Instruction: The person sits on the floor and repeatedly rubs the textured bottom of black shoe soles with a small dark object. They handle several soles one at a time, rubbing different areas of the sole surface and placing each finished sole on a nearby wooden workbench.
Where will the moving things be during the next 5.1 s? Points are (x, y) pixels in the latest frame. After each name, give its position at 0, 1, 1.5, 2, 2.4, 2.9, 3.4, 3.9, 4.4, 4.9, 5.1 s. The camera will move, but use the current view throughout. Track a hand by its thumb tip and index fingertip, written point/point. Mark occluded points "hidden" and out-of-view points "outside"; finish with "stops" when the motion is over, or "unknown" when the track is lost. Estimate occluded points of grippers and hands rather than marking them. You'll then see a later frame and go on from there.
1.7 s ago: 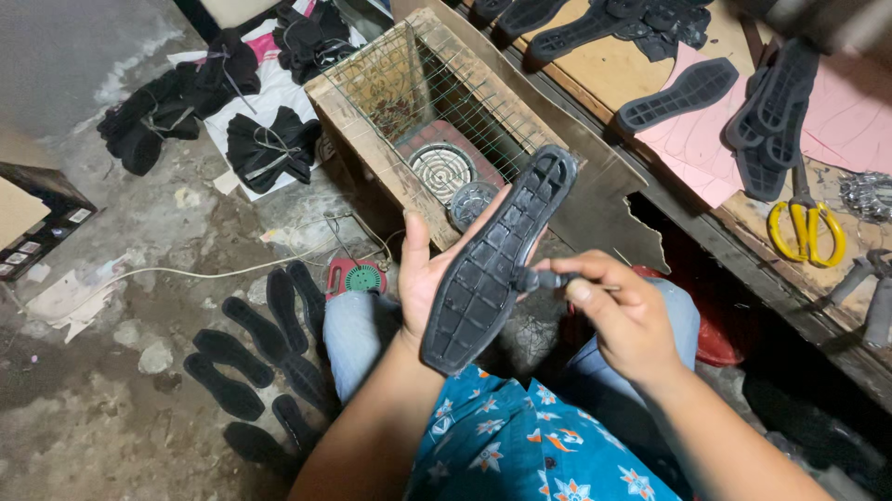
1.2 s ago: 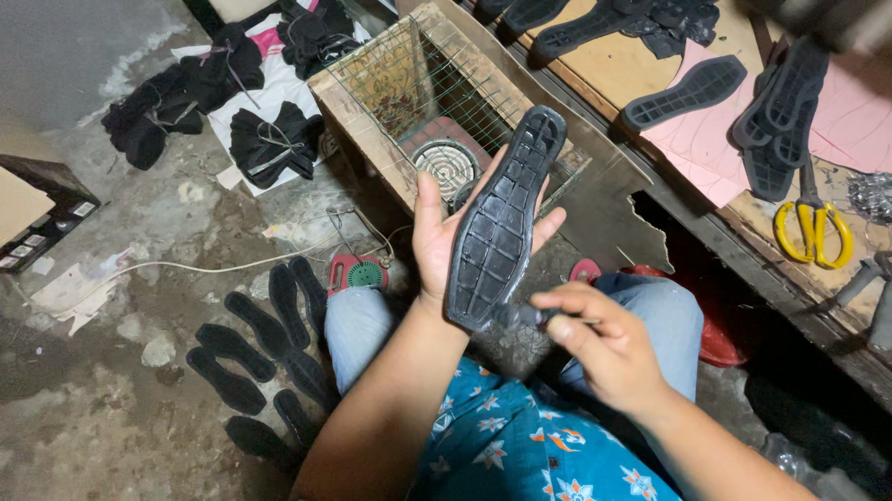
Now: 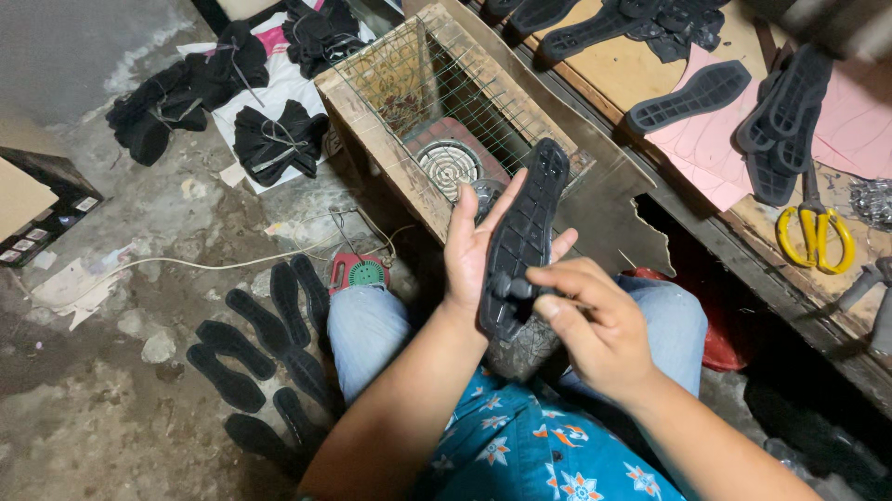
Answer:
black rubber shoe sole: (524, 237) (522, 256) (543, 109) outside outside outside outside stops
black rubber shoe sole: (690, 97) (690, 97) (690, 97) (690, 97) (690, 97) (690, 97) (709, 80) (491, 246) (423, 360) (420, 351) (434, 349)
small dark applicator brush: (524, 289) (659, 250) (635, 257) (628, 255) hidden hidden hidden (592, 250) (502, 203) (496, 199) (498, 226)
left hand: (458, 188)/(533, 169) (533, 231)/(561, 203) (578, 104)/(582, 68) outside outside outside (710, 102)/(704, 55) (457, 143)/(472, 149) (401, 334)/(425, 286) (388, 339)/(411, 268) (409, 338)/(430, 260)
right hand: (547, 305)/(534, 277) (683, 254)/(663, 245) (662, 259)/(643, 254) (648, 250)/(627, 246) (614, 251)/(603, 249) (606, 259)/(590, 259) (639, 245)/(621, 240) (615, 245)/(600, 240) (507, 208)/(508, 193) (507, 200)/(507, 188) (519, 239)/(509, 218)

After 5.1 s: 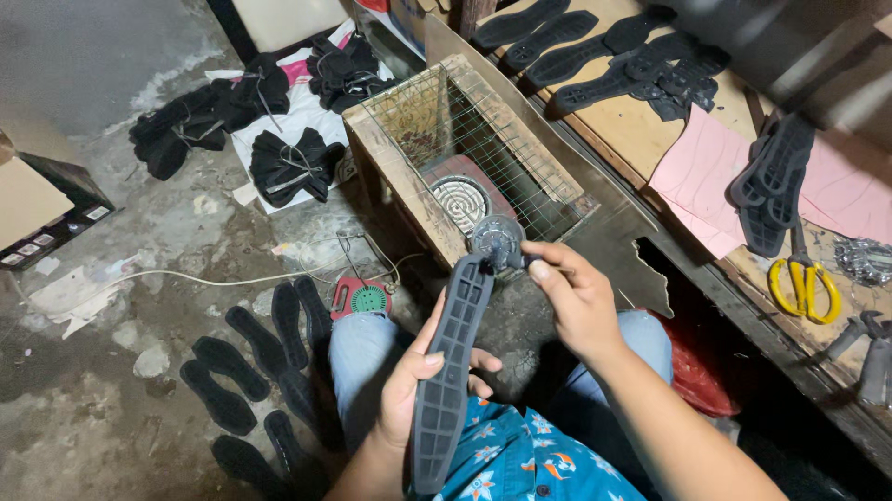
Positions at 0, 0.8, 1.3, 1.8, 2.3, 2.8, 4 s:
black rubber shoe sole: (449, 373) (475, 378) (463, 379) (463, 382) (466, 376) (475, 379) (429, 334)
small dark applicator brush: (517, 259) (525, 289) (533, 294) (553, 288) (537, 308) (500, 341) (514, 234)
left hand: (436, 359)/(454, 287) (474, 387)/(491, 296) (454, 377)/(485, 291) (449, 375)/(491, 295) (446, 365)/(492, 291) (464, 358)/(509, 292) (399, 329)/(448, 282)
right hand: (537, 272)/(527, 252) (542, 308)/(539, 284) (559, 314)/(552, 292) (573, 305)/(568, 281) (555, 335)/(552, 314) (518, 369)/(513, 344) (518, 237)/(521, 226)

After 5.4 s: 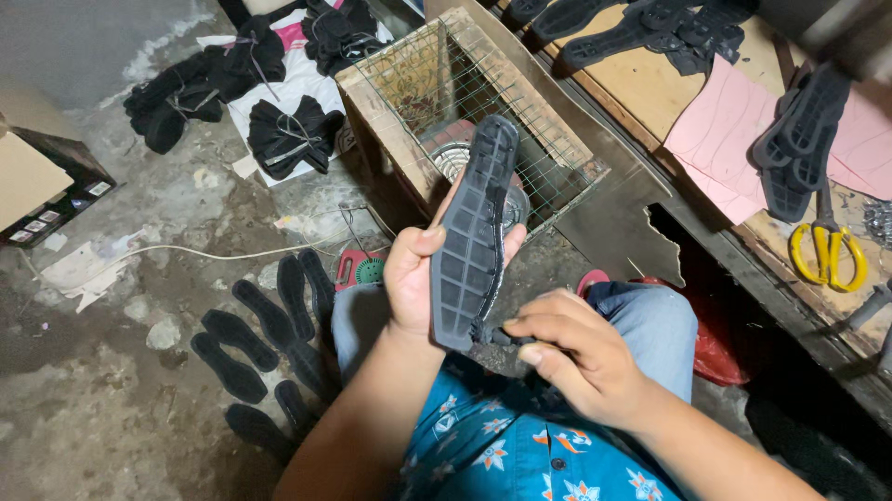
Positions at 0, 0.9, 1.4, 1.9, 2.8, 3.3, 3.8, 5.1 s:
black rubber shoe sole: (474, 232) (513, 252) (519, 272) (517, 293) (500, 301) (504, 287) (491, 251) (485, 260)
small dark applicator brush: (499, 335) (504, 314) (497, 336) (540, 265) (552, 243) (498, 311) (484, 346) (511, 300)
left hand: (433, 230)/(481, 166) (488, 230)/(525, 179) (455, 226)/(540, 205) (455, 259)/(533, 231) (433, 267)/(519, 242) (439, 246)/(523, 223) (418, 209)/(488, 175) (430, 228)/(484, 189)
right hand: (530, 347)/(516, 324) (530, 341)/(522, 315) (519, 361)/(515, 334) (552, 288)/(550, 263) (567, 267)/(564, 244) (512, 335)/(506, 310) (511, 388)/(493, 355) (529, 321)/(523, 296)

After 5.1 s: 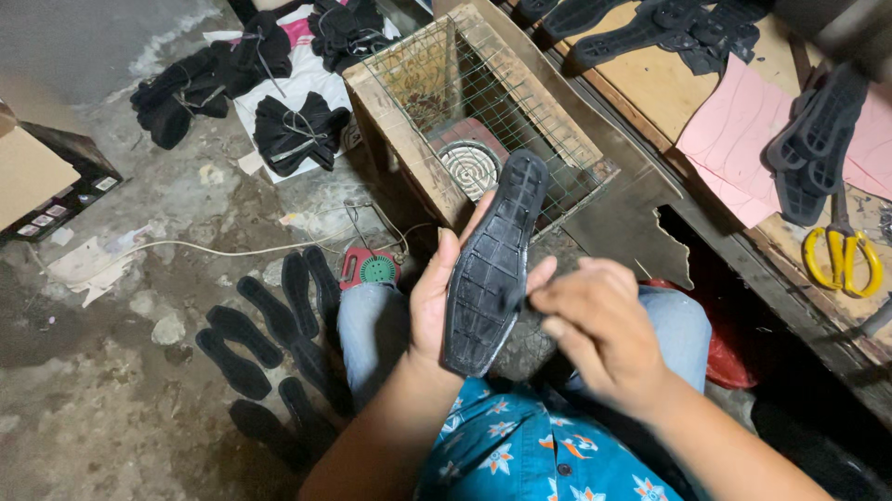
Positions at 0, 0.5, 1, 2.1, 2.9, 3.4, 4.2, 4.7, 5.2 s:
black rubber shoe sole: (495, 263) (493, 288) (481, 323) (480, 340) (468, 334) (471, 318) (485, 316) (490, 308) (486, 281)
small dark applicator brush: (521, 305) (599, 234) (491, 340) (546, 262) (576, 256) (584, 246) (542, 303) (541, 307) (536, 350)
left hand: (439, 230)/(495, 190) (439, 256)/(511, 224) (449, 256)/(517, 229) (477, 301)/(524, 260) (453, 296)/(501, 249) (426, 280)/(496, 244) (442, 310)/(513, 238) (445, 303)/(513, 233) (441, 247)/(507, 209)
right hand: (539, 327)/(534, 302) (622, 264)/(623, 225) (521, 363)/(514, 332) (556, 282)/(559, 257) (599, 272)/(591, 253) (615, 260)/(602, 238) (582, 304)/(565, 284) (581, 312)/(564, 291) (569, 353)/(548, 335)

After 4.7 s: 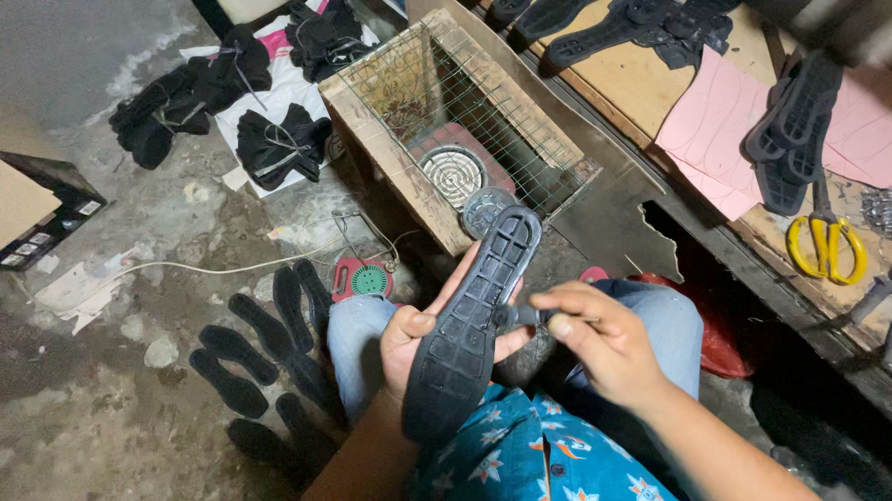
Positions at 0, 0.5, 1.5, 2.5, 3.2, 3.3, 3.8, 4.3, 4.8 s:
black rubber shoe sole: (470, 323) (466, 294) (496, 224) (539, 281) (517, 317) (510, 308) (504, 295) (499, 338) (493, 348)
small dark applicator brush: (524, 316) (521, 360) (532, 366) (525, 360) (538, 333) (484, 413) (565, 306) (606, 252) (574, 275)
left hand: (423, 321)/(490, 244) (417, 264)/(483, 220) (447, 230)/(485, 146) (483, 245)/(544, 207) (447, 275)/(534, 244) (431, 270)/(523, 238) (451, 275)/(509, 230) (438, 338)/(505, 285) (442, 346)/(513, 296)
right hand: (563, 320)/(546, 299) (553, 361)/(532, 344) (566, 387)/(548, 356) (554, 378)/(544, 348) (552, 366)/(549, 335) (516, 427)/(507, 395) (581, 336)/(578, 307) (609, 281)/(607, 255) (600, 291)/(602, 264)

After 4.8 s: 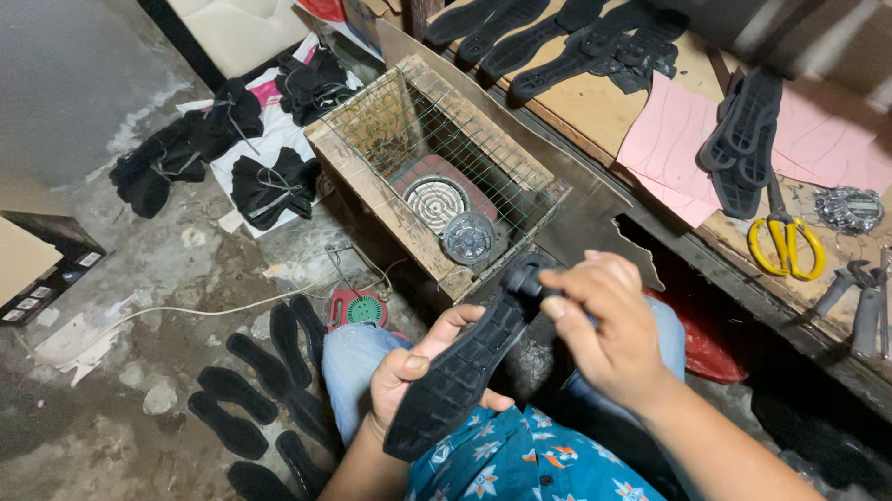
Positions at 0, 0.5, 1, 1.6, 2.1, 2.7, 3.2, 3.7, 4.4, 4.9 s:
black rubber shoe sole: (464, 359) (458, 354) (436, 291) (441, 194) (527, 71) outside outside outside outside outside
small dark applicator brush: (532, 287) (573, 252) (608, 270) (617, 281) (632, 244) (659, 99) (654, 103) (653, 104) (652, 103) (673, 92)
left hand: (417, 360)/(481, 310) (406, 353)/(461, 307) (399, 317)/(440, 258) (398, 202)/(426, 166) (517, 20)/(517, 18) outside outside outside outside (614, 197)/(614, 171)
right hand: (556, 299)/(556, 275) (597, 266)/(589, 248) (638, 278)/(617, 267) (646, 285)/(626, 277) (653, 253)/(639, 242) (676, 104)/(663, 123) (671, 111)/(655, 129) (671, 114)/(661, 127) (669, 113)/(659, 126) (683, 103)/(681, 104)

